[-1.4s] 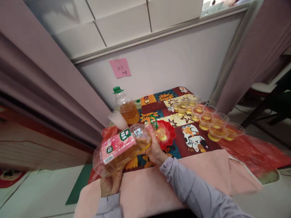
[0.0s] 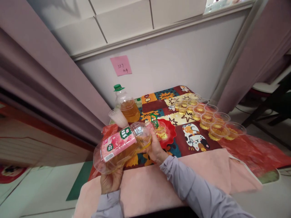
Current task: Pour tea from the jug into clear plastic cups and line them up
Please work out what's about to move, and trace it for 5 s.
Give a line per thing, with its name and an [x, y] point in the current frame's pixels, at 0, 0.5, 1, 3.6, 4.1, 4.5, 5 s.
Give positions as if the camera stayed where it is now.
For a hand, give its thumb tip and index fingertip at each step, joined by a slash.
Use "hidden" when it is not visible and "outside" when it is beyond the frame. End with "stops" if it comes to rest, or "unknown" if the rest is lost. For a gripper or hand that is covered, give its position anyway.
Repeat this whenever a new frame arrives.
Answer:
clear tea jug with pink label: [124, 146] [125, 145] [124, 148] hidden hidden [112, 147] [112, 147]
clear plastic cup: [161, 130] [161, 130] [161, 130] [186, 109] [185, 109] [181, 110] [173, 114]
left hand: [106, 159]/[106, 147] [106, 158]/[108, 147] [103, 164]/[100, 155] unknown
right hand: [151, 127]/[138, 129] [150, 127]/[138, 132] [134, 138]/[136, 131] [185, 114]/[188, 104] [185, 115]/[188, 105] [178, 113]/[181, 106] [115, 119]/[114, 114]

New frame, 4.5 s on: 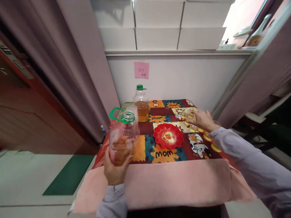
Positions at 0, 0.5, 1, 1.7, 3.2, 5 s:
clear tea jug with pink label: [123, 138] [124, 138] [125, 139] [126, 139] [127, 138] [139, 141]
clear plastic cup: [190, 118] [196, 121] stops
stack of clear plastic cups: hidden [132, 112] [139, 116] [147, 120] [148, 116] [148, 116]
clear plastic cup: hidden hidden hidden hidden [159, 107] [170, 134]
left hand: [128, 153]/[106, 147] [128, 154]/[107, 148] [129, 154]/[108, 147] [130, 154]/[107, 147] [130, 153]/[109, 145] [110, 151]/[111, 147]
right hand: [187, 121]/[189, 115] [134, 112]/[132, 108] [131, 116]/[132, 116] [146, 113]/[148, 113] [160, 106]/[161, 108] [156, 135]/[154, 126]

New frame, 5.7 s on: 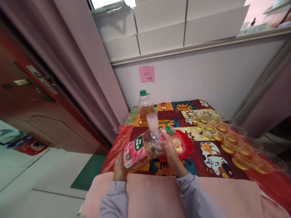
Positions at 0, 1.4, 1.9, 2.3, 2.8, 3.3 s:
clear tea jug with pink label: [145, 147] [139, 147] stops

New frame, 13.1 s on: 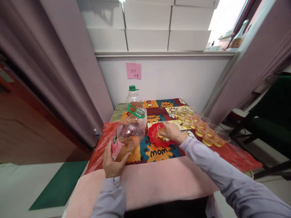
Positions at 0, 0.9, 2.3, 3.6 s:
clear plastic cup: [162, 133] [189, 126] hidden [193, 130]
clear plastic cup: hidden hidden [145, 111] [162, 133]
right hand: [160, 132]/[161, 126] [186, 129]/[186, 116] [144, 115]/[142, 111] [165, 132]/[164, 133]

